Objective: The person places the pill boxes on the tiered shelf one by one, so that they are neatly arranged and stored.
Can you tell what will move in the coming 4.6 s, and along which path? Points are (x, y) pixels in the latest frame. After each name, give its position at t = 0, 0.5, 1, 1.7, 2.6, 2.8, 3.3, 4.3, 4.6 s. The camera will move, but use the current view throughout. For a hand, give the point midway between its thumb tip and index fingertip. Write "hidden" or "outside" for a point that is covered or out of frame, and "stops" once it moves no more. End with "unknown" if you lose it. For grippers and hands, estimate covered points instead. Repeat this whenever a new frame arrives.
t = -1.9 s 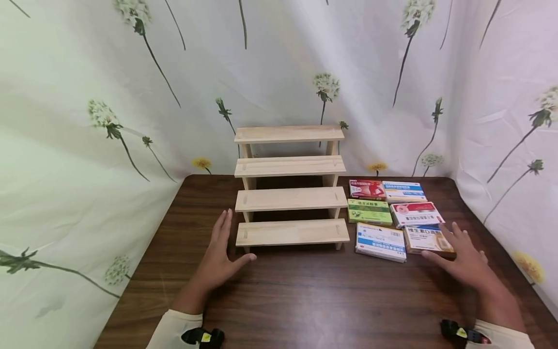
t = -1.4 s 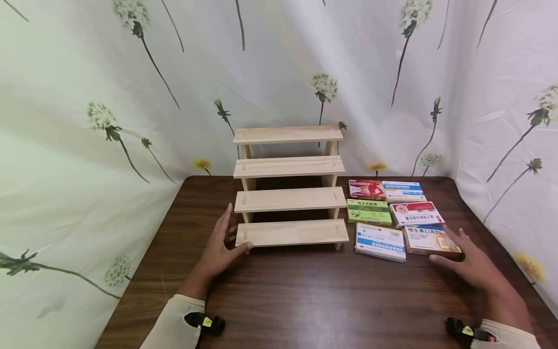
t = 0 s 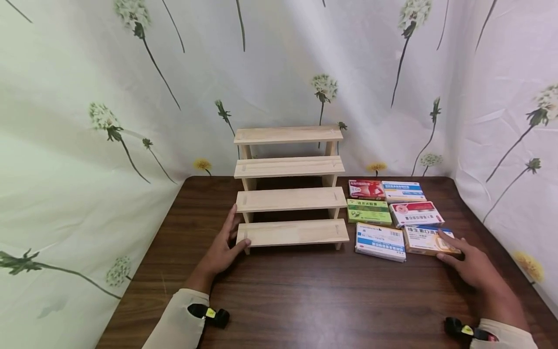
white, orange and blue pill box: (432, 240) (433, 243) (435, 243) (436, 243) (437, 233) (435, 228) (429, 215) (405, 182) (399, 170)
right hand: (427, 239) (428, 242) (434, 243) (436, 242) (438, 234) (436, 227) (428, 215) (403, 182) (397, 172)

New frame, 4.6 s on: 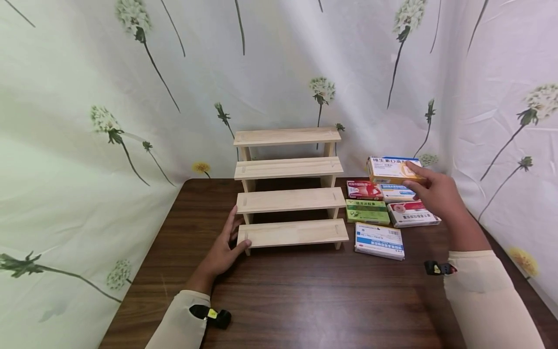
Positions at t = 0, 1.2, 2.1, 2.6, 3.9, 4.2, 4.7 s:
white, orange and blue pill box: (396, 170) (360, 125) (312, 124) (290, 123) (263, 133) stops
right hand: (394, 171) (357, 127) (308, 125) (287, 124) (258, 131) (258, 131) (262, 129)

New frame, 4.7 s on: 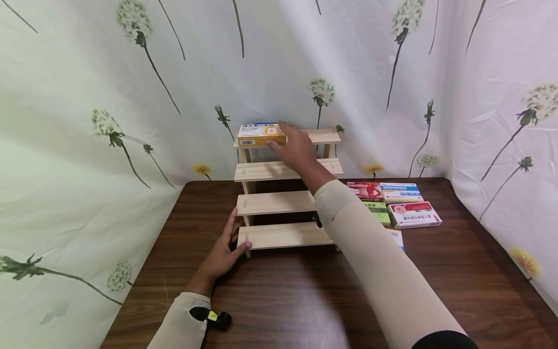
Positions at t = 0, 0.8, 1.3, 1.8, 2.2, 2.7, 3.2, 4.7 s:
right hand: (262, 131) (283, 134) (301, 147) (303, 165) (318, 175) (340, 182) (369, 185) (408, 198)

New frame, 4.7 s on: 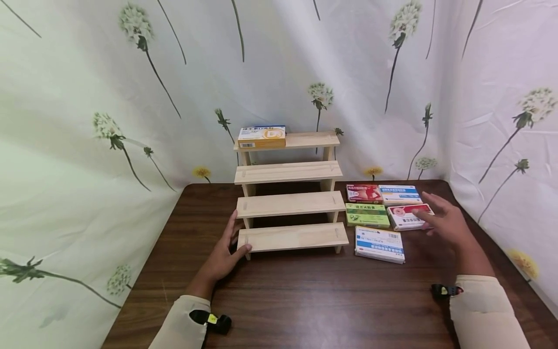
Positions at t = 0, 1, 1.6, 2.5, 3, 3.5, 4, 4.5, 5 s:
white and red pill box: (412, 217) (412, 217) (417, 219) (416, 219) (416, 219) (416, 218) (419, 219) (419, 219) (423, 216)
right hand: (407, 200) (416, 216) (416, 220) (415, 220) (417, 221) (414, 221) (417, 220) (418, 219) (421, 216)

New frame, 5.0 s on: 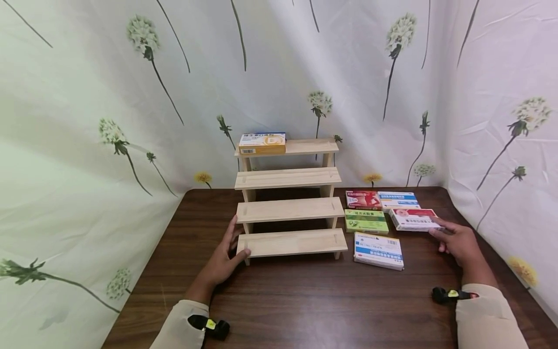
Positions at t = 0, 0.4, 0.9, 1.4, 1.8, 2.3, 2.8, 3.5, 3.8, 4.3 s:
white and red pill box: (416, 219) (421, 212) (420, 205) (414, 198) (410, 191) (398, 176) (386, 162) (367, 150) (360, 145) (345, 143)
right hand: (420, 222) (423, 215) (423, 208) (419, 201) (415, 195) (401, 181) (390, 167) (371, 154) (364, 148) (347, 146)

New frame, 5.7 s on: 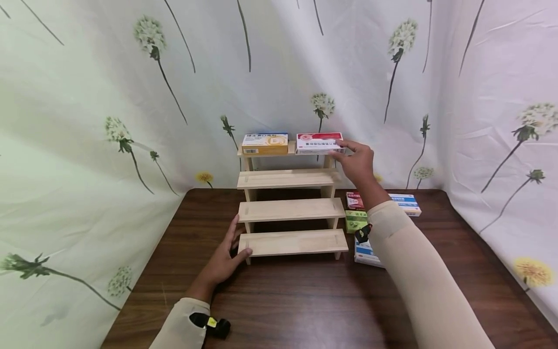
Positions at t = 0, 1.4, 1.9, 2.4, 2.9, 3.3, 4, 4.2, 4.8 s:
right hand: (321, 146) (318, 146) (320, 146) (334, 149) (349, 156) (366, 165) (389, 185) (393, 191) (405, 201)

